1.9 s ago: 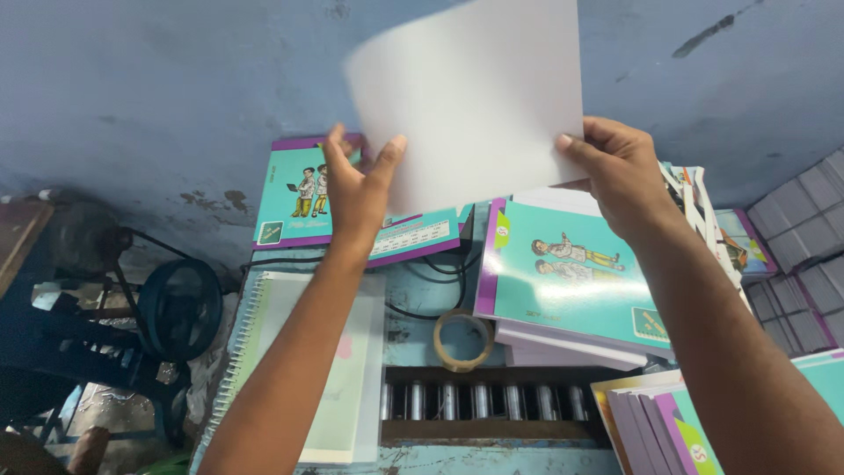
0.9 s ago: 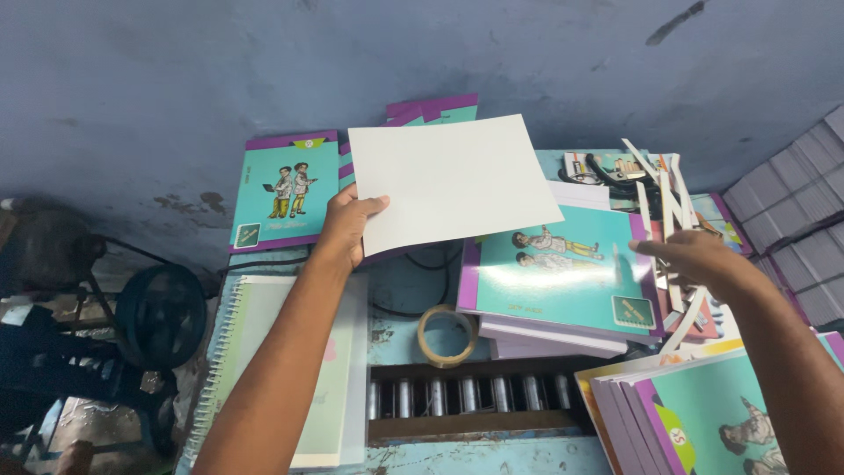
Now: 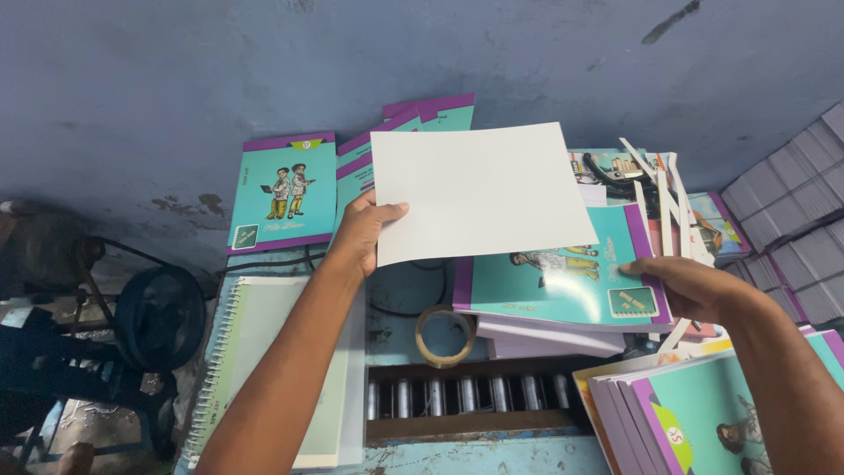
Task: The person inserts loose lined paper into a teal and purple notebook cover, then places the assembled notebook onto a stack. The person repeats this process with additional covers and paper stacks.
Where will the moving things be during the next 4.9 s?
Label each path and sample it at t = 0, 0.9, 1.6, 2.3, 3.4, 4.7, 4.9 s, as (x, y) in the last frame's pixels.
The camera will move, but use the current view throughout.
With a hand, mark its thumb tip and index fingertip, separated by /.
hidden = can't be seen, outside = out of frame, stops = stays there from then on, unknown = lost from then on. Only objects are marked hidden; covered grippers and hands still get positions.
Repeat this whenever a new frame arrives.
cover sheet with white inner side: (477, 193) (482, 180) (540, 243) (554, 287) hidden hidden hidden
lined paper block with teal and purple cover: (564, 272) (663, 201) (706, 145) (606, 198) (568, 249) (598, 216) (599, 220)
left hand: (405, 207)/(408, 193) (401, 210)/(407, 197) (466, 233)/(470, 223) (472, 218)/(496, 232) (493, 241)/(494, 243) (487, 230)/(485, 201) (492, 224)/(476, 184)
right hand: (628, 269)/(628, 283) (741, 228)/(721, 225) (788, 204)/(761, 197) (689, 224)/(673, 216) (627, 258)/(627, 256) (649, 250)/(655, 227) (661, 252)/(671, 220)

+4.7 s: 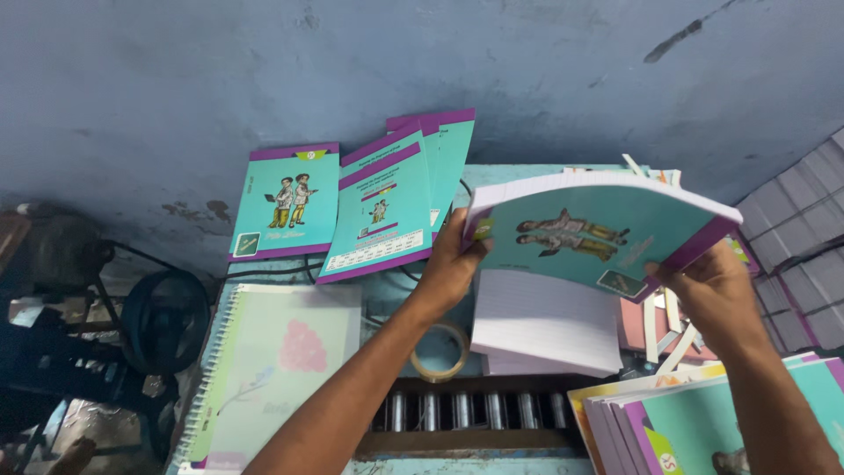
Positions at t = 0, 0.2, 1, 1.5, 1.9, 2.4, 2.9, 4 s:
lined paper block with teal and purple cover: (589, 235) (591, 238) (591, 232) (594, 231) (590, 236) (591, 225) (581, 267) (562, 284)
left hand: (489, 243)/(487, 214) (494, 237)/(479, 197) (490, 223)/(484, 194) (493, 220)/(491, 211) (493, 241)/(486, 208) (497, 213)/(491, 200) (501, 243)/(481, 220) (496, 253)/(498, 260)
right hand: (654, 267)/(660, 244) (666, 269)/(677, 237) (668, 253)/(671, 228) (668, 253)/(672, 229) (666, 259)/(665, 236) (658, 244)/(673, 219) (651, 258)/(659, 235) (638, 273)/(630, 279)

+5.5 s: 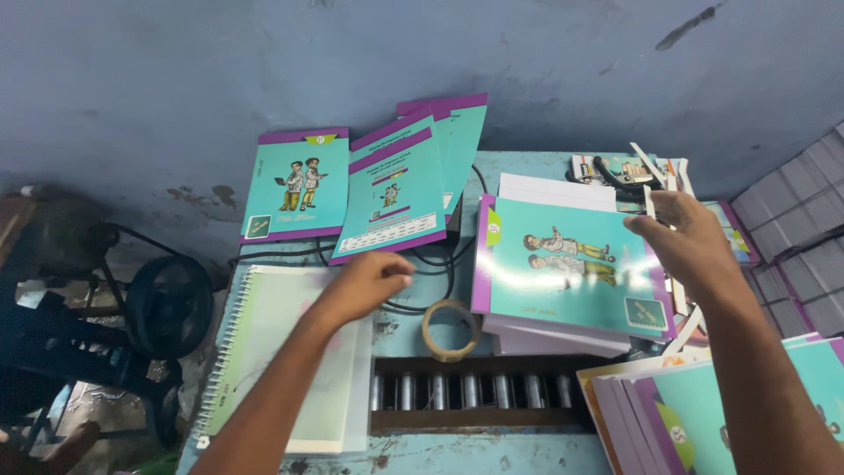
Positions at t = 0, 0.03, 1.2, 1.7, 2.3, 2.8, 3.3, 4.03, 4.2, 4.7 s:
translucent plastic sheet: (303, 354) (303, 354) (303, 354) (303, 354) (303, 354) (301, 354) (292, 332) (445, 246) (501, 244) (569, 255)
left hand: (409, 283)/(414, 271) (398, 284)/(405, 271) (370, 312)/(374, 259) (381, 310)/(379, 259) (388, 311)/(382, 256) (383, 302)/(376, 244) (337, 238)/(344, 234) (392, 207)/(397, 201) (423, 216)/(424, 201) (466, 233)/(461, 215)
right hand: (630, 219)/(653, 195) (624, 220)/(645, 196) (445, 318)/(446, 303) (410, 311)/(424, 309) (409, 312)/(425, 300) (405, 308)/(415, 305) (431, 318)/(431, 309) (585, 263)/(579, 261) (629, 251)/(622, 244) (640, 251)/(644, 262)

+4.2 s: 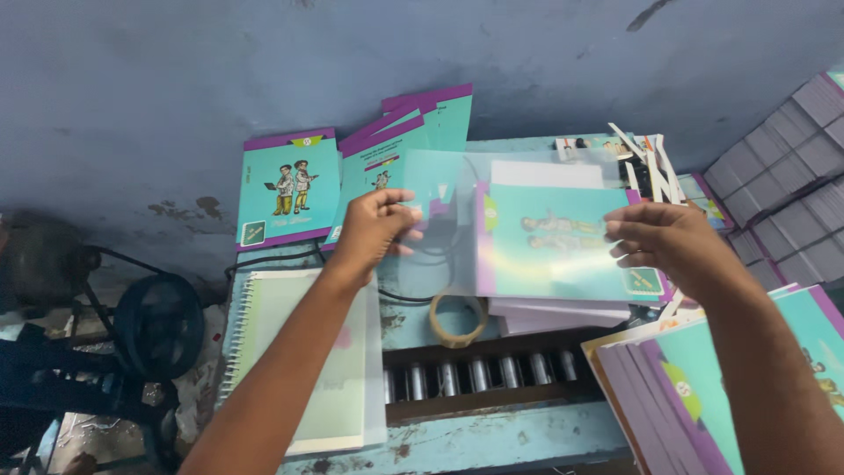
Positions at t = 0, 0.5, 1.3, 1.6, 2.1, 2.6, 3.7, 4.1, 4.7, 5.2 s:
lined paper block with teal and purple cover: (567, 241) (567, 241) (567, 241) (567, 241) (562, 246) (567, 242) (627, 179) (623, 179) (624, 181) (583, 219)
translucent plastic sheet: (508, 224) (550, 235) (546, 248) (546, 248) (542, 251) (546, 248) (583, 197) (583, 196) (584, 200) (559, 230)
left hand: (414, 212)/(413, 197) (458, 226)/(450, 209) (457, 242)/(444, 222) (455, 240)/(438, 222) (454, 243)/(455, 245) (455, 240)/(455, 240) (475, 209)/(454, 177) (474, 207)/(465, 198) (478, 212)/(469, 198) (472, 225)/(467, 220)
right hand: (616, 228)/(608, 222) (625, 229)/(629, 239) (613, 250)/(617, 258) (613, 249)/(618, 253) (614, 243)/(610, 244) (611, 243)/(609, 250) (623, 219)/(631, 183) (615, 221)/(622, 195) (616, 225)/(621, 205) (613, 237)/(607, 233)

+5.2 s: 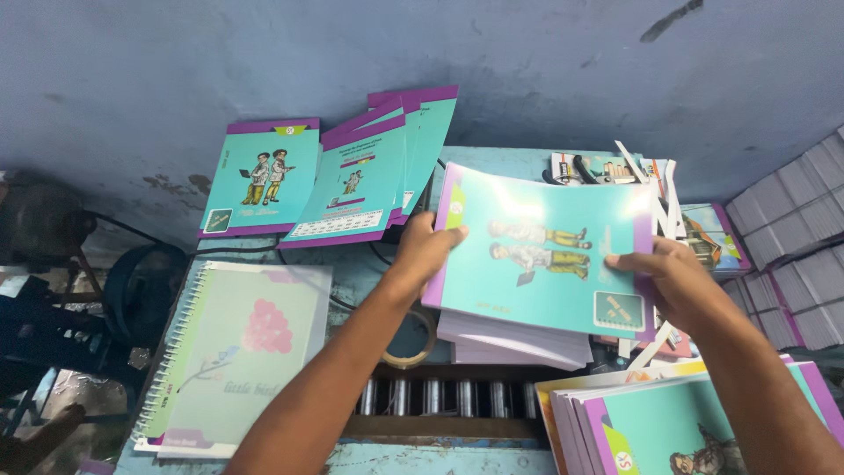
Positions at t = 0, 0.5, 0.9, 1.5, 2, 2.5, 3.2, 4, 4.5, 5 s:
lined paper block with teal and purple cover: (543, 251) (546, 250) (639, 267) (738, 378) (728, 396) (706, 399) (702, 397) (745, 403) (750, 419) (734, 419)
translucent plastic sheet: (543, 251) (546, 250) (640, 269) (740, 382) (731, 401) (709, 403) (704, 400) (747, 406) (751, 422) (736, 422)
left hand: (464, 230)/(461, 224) (471, 230)/(469, 223) (527, 242)/(520, 237) (627, 350)/(614, 327) (631, 380)/(608, 348) (614, 383)/(586, 353) (586, 362)/(558, 373) (616, 372)/(600, 384) (616, 408)/(588, 426) (602, 399)/(585, 415)
right hand: (613, 261)/(610, 255) (616, 259)/(614, 255) (729, 271)/(721, 267) (842, 389)/(826, 376) (808, 404)/(810, 388) (778, 405)/(783, 394) (780, 404)/(815, 378) (829, 400)/(834, 379) (838, 403)/(835, 368) (813, 398)/(807, 368)

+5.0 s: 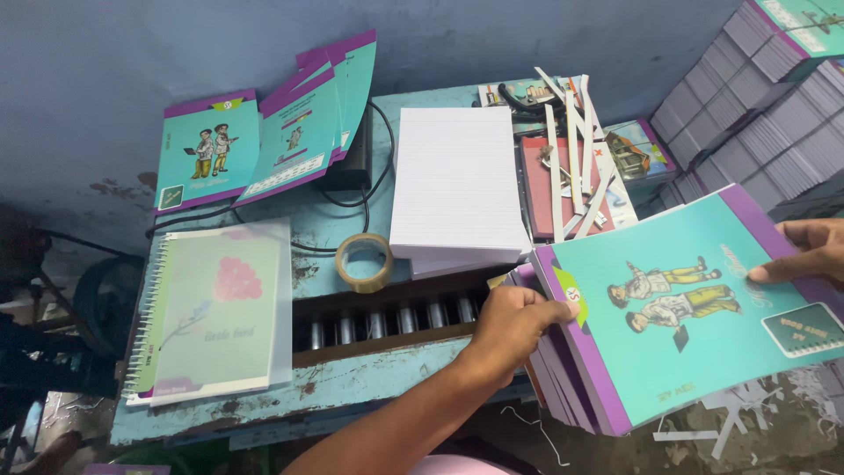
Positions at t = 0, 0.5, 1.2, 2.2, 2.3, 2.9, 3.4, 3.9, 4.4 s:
left hand: (569, 307)/(557, 326) (565, 320)/(551, 336) (566, 332)/(550, 352) (588, 328)/(547, 372) (591, 329)/(547, 371) (572, 309)/(527, 361) (452, 252)/(441, 255) (435, 291)/(434, 279) (442, 305)/(443, 290)
right hand: (754, 279)/(748, 256) (747, 291)/(744, 271) (742, 298)/(752, 280) (738, 273)/(741, 270) (737, 271)/(741, 273) (747, 232)/(790, 226) (640, 177)/(670, 150) (473, 243)/(489, 213) (457, 246)/(497, 230)

